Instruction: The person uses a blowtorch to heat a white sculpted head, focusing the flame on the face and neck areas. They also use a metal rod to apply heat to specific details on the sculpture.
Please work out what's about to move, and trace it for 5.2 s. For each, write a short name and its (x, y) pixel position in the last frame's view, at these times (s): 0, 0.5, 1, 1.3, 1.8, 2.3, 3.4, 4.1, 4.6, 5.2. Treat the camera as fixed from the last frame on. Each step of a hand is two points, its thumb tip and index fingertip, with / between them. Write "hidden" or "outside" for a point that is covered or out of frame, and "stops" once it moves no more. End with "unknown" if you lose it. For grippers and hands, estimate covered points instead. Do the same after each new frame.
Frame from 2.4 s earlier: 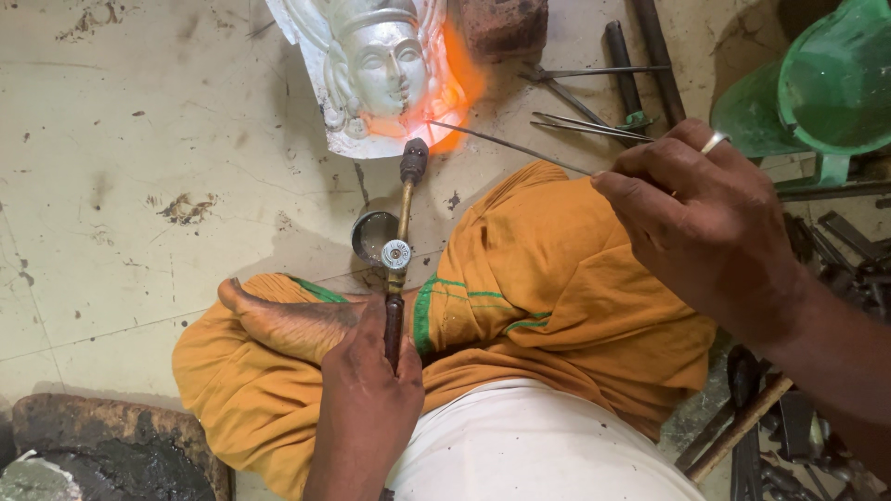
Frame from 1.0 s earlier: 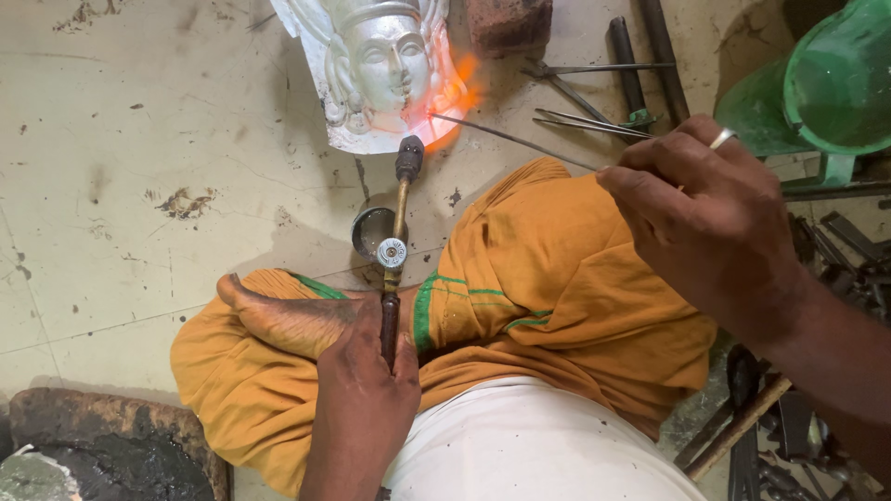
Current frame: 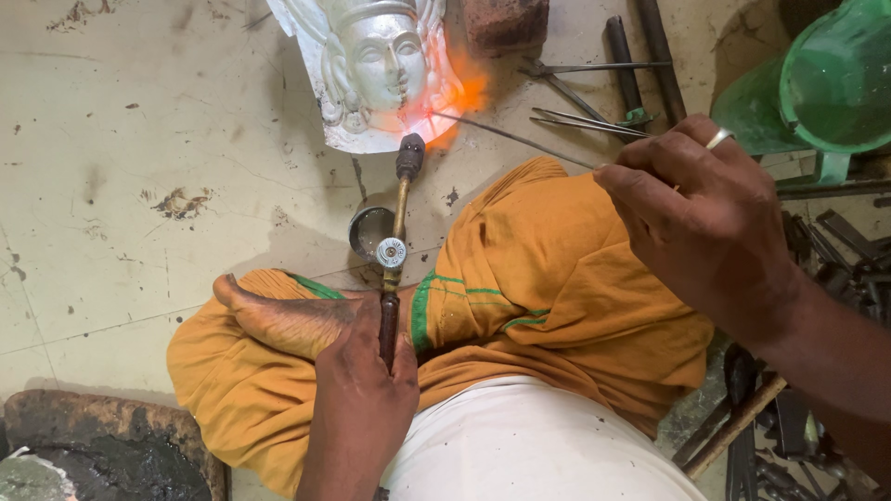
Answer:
left hand: (405, 337)/(373, 289) (404, 337)/(374, 291) (402, 340)/(374, 298) (404, 338)/(374, 294) (401, 342)/(371, 295) (402, 338)/(374, 296) (405, 358)/(370, 310) stops

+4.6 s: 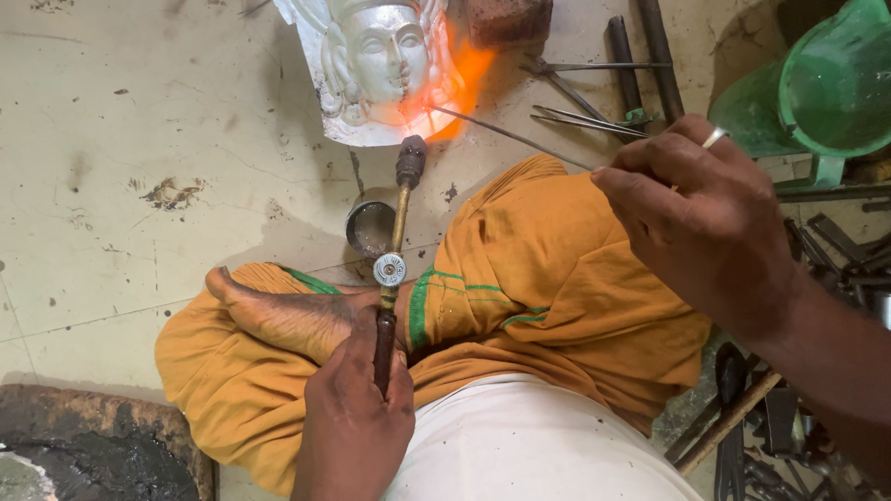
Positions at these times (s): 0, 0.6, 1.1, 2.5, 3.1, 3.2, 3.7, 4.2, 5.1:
brass blowtorch: (390, 271) (389, 270) (373, 269) (344, 274) (317, 267) (312, 269) (253, 308) (267, 265) (358, 237)
thin metal rod: (560, 156) (556, 154) (552, 158) (593, 131) (728, 82) (692, 23) (605, 8) outside outside
left hand: (400, 354)/(368, 308) (399, 354)/(366, 304) (386, 354)/(356, 307) (360, 364)/(323, 308) (343, 366)/(299, 315) (341, 367)/(293, 315) (306, 376)/(269, 342) (312, 340)/(257, 309) (381, 327)/(332, 276)
right hand: (601, 179)/(603, 176) (604, 179)/(605, 175) (603, 190)/(603, 182) (659, 156)/(666, 161) (800, 190)/(823, 179) (772, 126)/(793, 122) (621, 72)/(629, 54) (567, 97)/(573, 69) (385, 319)/(332, 285)

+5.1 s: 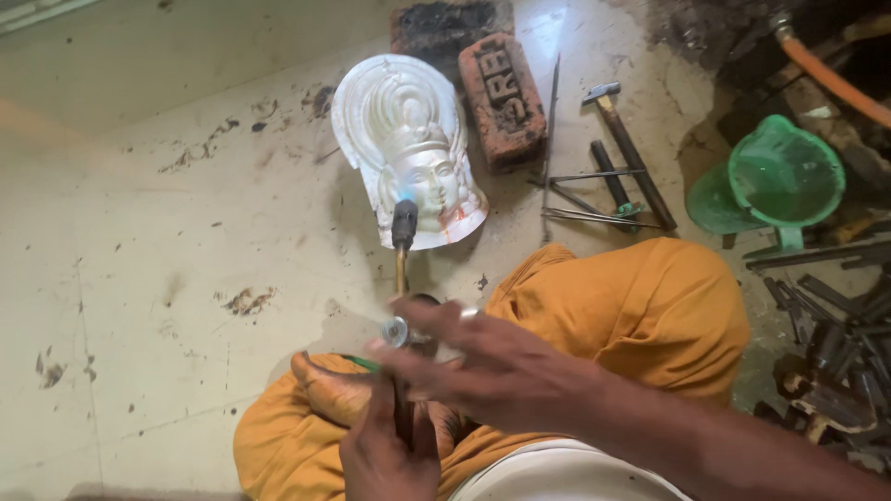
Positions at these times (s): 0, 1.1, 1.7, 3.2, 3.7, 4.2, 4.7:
brass blowtorch: (402, 323) (380, 311) (229, 347) (266, 372) (358, 316) (362, 290) (373, 306)
left hand: (421, 400)/(382, 356) (400, 416)/(377, 380) (254, 408)/(214, 371) (305, 423)/(297, 388) (386, 406)/(366, 384) (394, 416)/(361, 388) (395, 398)/(371, 371)
right hand: (432, 383)/(393, 352) (354, 360)/(394, 349) (539, 294)/(551, 287) (538, 292)/(550, 294) (379, 384)/(362, 353) (362, 370)/(365, 337) (347, 354)/(389, 343)

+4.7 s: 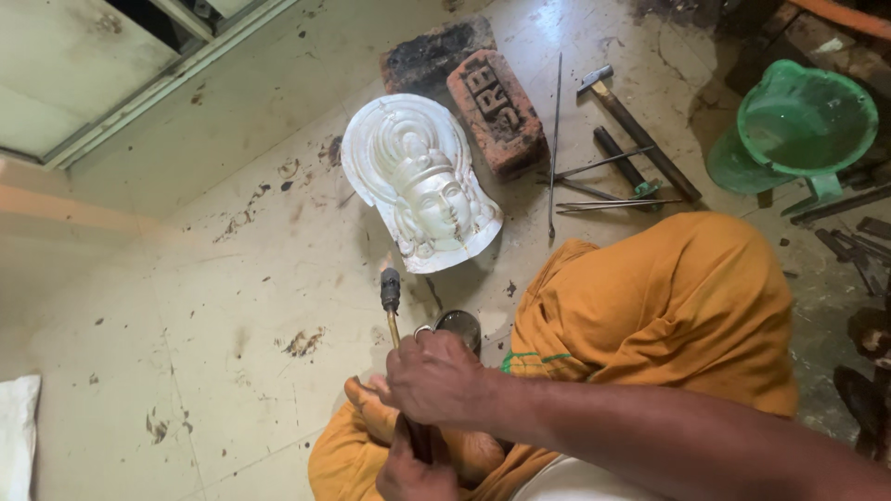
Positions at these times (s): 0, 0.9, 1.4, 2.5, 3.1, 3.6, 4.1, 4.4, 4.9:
brass blowtorch: (395, 338) (291, 363) (303, 364) (290, 339) stops
dark metal tongs: (589, 177) (589, 177) (589, 177) (604, 189) (625, 133) (494, 283) (488, 291) (499, 285) (509, 262)
left hand: (430, 423)/(406, 399) (311, 408)/(292, 382) (318, 406)/(277, 390) (333, 430)/(313, 420) stops
right hand: (374, 387)/(414, 372) (543, 324)/(564, 327) (542, 321)/(557, 321) (642, 193)/(642, 194) (651, 172)/(643, 155) (535, 302)/(524, 288) (516, 316)/(509, 300) (521, 302)/(514, 291) (514, 285)/(518, 270)

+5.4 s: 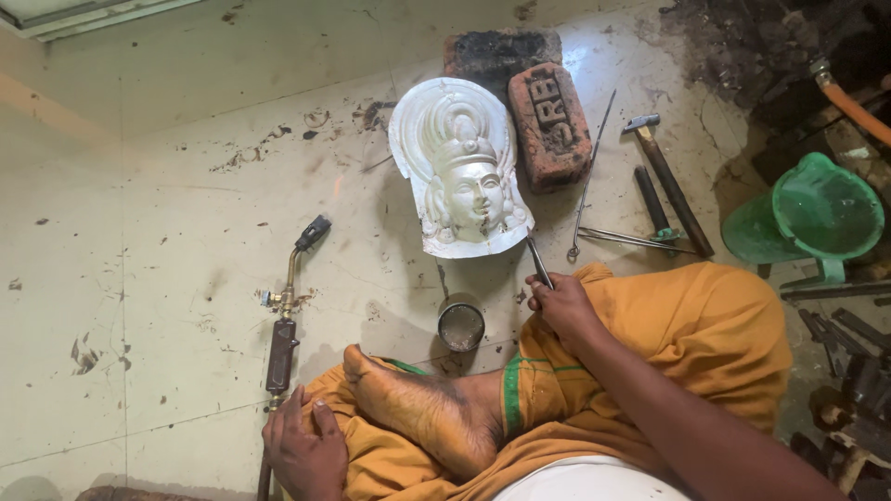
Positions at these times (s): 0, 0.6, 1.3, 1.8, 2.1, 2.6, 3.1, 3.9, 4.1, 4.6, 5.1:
brass blowtorch: (287, 301) (287, 301) (287, 301) (292, 299) (298, 296) (339, 299) (536, 267) (535, 254) (533, 253) (523, 257) (514, 264)
dark metal tongs: (539, 264) (548, 226) (530, 264) (688, 212) (682, 218) (643, 212) stops
left hand: (318, 403)/(301, 388) (321, 402)/(302, 387) (317, 398)/(288, 383) (307, 348)/(269, 327) (319, 339)/(290, 322) (336, 381)/(324, 304) (570, 312)/(535, 280) (569, 312)/(509, 262) (566, 314)/(507, 264) (554, 311)/(505, 267) (541, 314)/(494, 271)
right hand: (534, 284)/(526, 286) (546, 256)/(541, 246) (537, 294)/(534, 299) (716, 240)/(727, 236) (696, 246)/(710, 236) (520, 274)/(502, 227) (514, 213)/(529, 216) (508, 211)/(515, 209) (507, 211)/(512, 211) (497, 218)/(500, 216) (483, 217)/(485, 214)

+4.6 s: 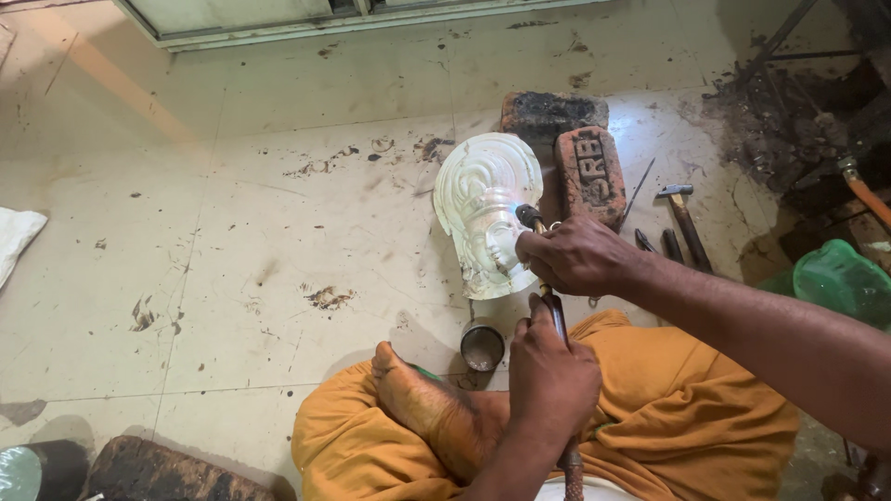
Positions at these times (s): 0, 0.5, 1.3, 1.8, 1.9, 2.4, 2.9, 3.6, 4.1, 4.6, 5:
brass blowtorch: (547, 292) (539, 297) (535, 298) (526, 291) (525, 290) (522, 282) (491, 266) (506, 269) (500, 269) (498, 256) (501, 258)
left hand: (572, 341)/(530, 299) (560, 342)/(520, 301) (555, 343)/(515, 302) (547, 336)/(519, 303) (548, 336)/(522, 305) (544, 332)/(529, 309) (510, 324)/(503, 294) (509, 319)/(509, 318) (496, 313)/(498, 326) (496, 297)/(497, 309) (500, 297)/(500, 306)
right hand: (529, 255)/(531, 254) (517, 253)/(519, 251) (512, 254)/(521, 259) (501, 261)/(508, 245) (501, 259)/(509, 248) (504, 269)/(514, 246) (655, 269)/(658, 260) (694, 302)/(700, 298) (701, 297)/(708, 295) (706, 304)/(712, 301) (707, 303)/(712, 300)

